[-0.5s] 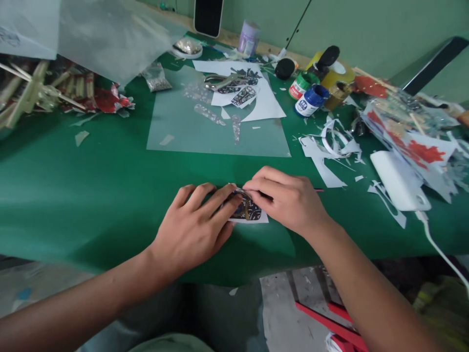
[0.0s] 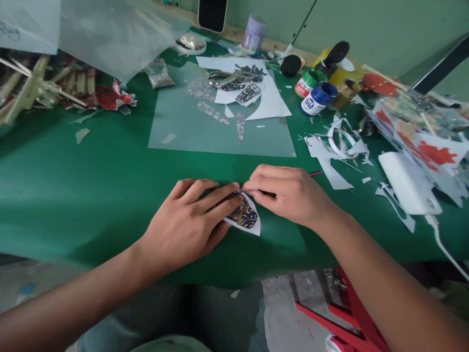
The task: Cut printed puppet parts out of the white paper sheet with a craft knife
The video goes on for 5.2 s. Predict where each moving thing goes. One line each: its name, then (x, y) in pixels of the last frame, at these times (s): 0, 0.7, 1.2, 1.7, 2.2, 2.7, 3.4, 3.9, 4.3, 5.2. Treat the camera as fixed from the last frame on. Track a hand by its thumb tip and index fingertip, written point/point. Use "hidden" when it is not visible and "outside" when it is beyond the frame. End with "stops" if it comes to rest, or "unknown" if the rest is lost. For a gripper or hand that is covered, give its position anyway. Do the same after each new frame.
thin red-handled craft knife: (313, 174) (312, 173) (324, 182) (323, 206) (323, 207) (322, 207) (327, 214) (332, 234) (332, 252) (335, 268)
right hand: (255, 187)/(242, 194) (253, 187)/(243, 193) (258, 187)/(249, 197) (255, 192)/(246, 195) (254, 192)/(244, 195) (254, 193)/(245, 195) (252, 195)/(248, 197) (255, 199)/(250, 203) (255, 201)/(251, 205) (259, 208)/(256, 214)

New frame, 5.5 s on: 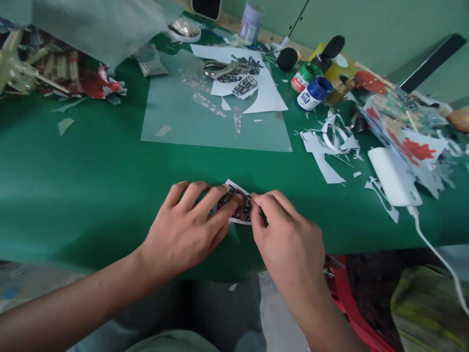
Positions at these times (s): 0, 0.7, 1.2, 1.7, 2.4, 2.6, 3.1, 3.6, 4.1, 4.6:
thin red-handled craft knife: (331, 260) (330, 267) (338, 230) (339, 235) (332, 222) (332, 225) (338, 209) (327, 211) (332, 213) (337, 215)
left hand: (225, 214)/(237, 200) (227, 214)/(238, 199) (227, 217)/(244, 199) (229, 215)/(242, 200) (227, 220)/(241, 201) (226, 220)/(241, 201) (216, 208)/(236, 202) (214, 213)/(238, 201) stops
right hand: (258, 203)/(253, 208) (259, 206)/(255, 213) (261, 203)/(256, 205) (265, 199)/(258, 200) (257, 196)/(251, 200) (256, 197)/(252, 202) (263, 193)/(255, 196) (257, 198)/(249, 203) (259, 197)/(255, 207) (260, 199)/(258, 208)

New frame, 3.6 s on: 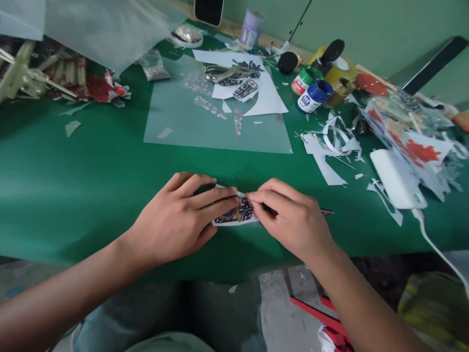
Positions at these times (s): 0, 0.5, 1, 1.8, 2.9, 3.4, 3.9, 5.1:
small white paper piece with a dark printed puppet part: (233, 209) (234, 209) (234, 209) (235, 209) (244, 214) (241, 205) stops
thin red-handled craft knife: (326, 212) (331, 214) (336, 216) (346, 236) (363, 229) (324, 191) (326, 190) (336, 225)
left hand: (214, 213)/(238, 201) (216, 214)/(239, 203) (216, 213)/(239, 203) (219, 215)/(239, 204) (231, 213)/(247, 200) (232, 215)/(244, 191) stops
right hand: (257, 199)/(249, 204) (259, 198)/(255, 208) (260, 200)/(258, 209) (263, 204)/(262, 211) (274, 195)/(268, 199) (257, 182)/(248, 186) (255, 182)/(249, 188) (259, 189)/(255, 193)

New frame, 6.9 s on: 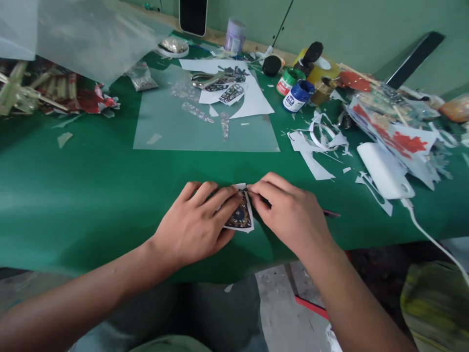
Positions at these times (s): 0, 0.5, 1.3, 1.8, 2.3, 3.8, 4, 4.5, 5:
small white paper piece with a dark printed puppet part: (238, 210) (240, 212) (252, 210) (248, 214) (248, 214) (247, 212) (246, 212) (247, 212) (251, 212)
thin red-handled craft knife: (330, 213) (327, 236) (342, 197) (333, 224) (335, 232) (331, 265) (333, 259) (337, 245) (341, 231)
left hand: (231, 220)/(240, 198) (230, 222)/(241, 199) (235, 208)/(244, 201) (236, 218)/(246, 199) (237, 217)/(245, 198) (237, 217)/(245, 200) (237, 217)/(245, 200) (237, 217)/(245, 200) (235, 217)/(250, 202)
right hand: (253, 192)/(252, 199) (254, 195)/(252, 202) (257, 189)/(257, 198) (257, 195)/(253, 200) (259, 197)/(255, 201) (264, 206)/(260, 211) (265, 207)/(260, 213) (264, 209)/(260, 214) (272, 201)/(263, 202)

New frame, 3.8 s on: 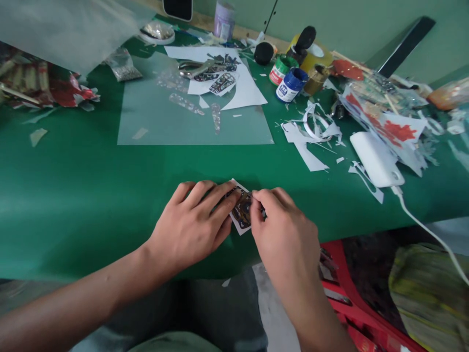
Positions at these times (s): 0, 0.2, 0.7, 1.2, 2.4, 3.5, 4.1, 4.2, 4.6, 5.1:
small white paper piece with a dark printed puppet part: (241, 207) (240, 207) (241, 207) (245, 207) (243, 206) (247, 199) (151, 141) (156, 138) (152, 115) (163, 113)
thin red-handled craft knife: (326, 257) (327, 251) (331, 236) (334, 221) (339, 235) (339, 208) (268, 160) stops
left hand: (231, 213)/(239, 195) (231, 212)/(238, 194) (231, 213)/(238, 194) (229, 212)/(244, 197) (231, 211)/(245, 196) (227, 190)/(237, 191) (165, 131)/(176, 131) (161, 127)/(175, 128) (187, 141)/(184, 139) (173, 132)/(163, 108)
right hand: (258, 200)/(255, 205) (259, 201)/(254, 207) (258, 203)/(255, 208) (266, 195)/(257, 196) (263, 199)/(260, 205) (275, 172)/(271, 170) (181, 145)/(195, 163) (179, 145)/(194, 164) (176, 132)/(181, 129) (182, 134)/(188, 126)

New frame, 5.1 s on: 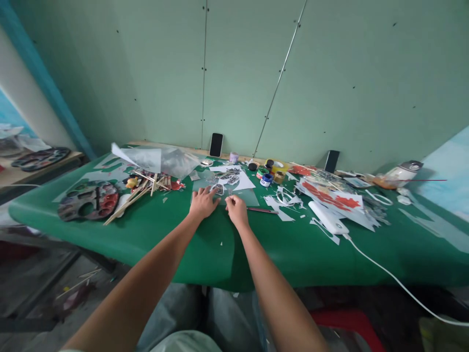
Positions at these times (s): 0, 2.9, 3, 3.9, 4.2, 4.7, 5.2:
small white paper piece with a dark printed puppet part: (215, 191) (211, 208) (211, 208) (208, 204) (214, 202) (216, 202) (212, 209)
left hand: (219, 197)/(215, 189) (216, 213)/(213, 202) unknown

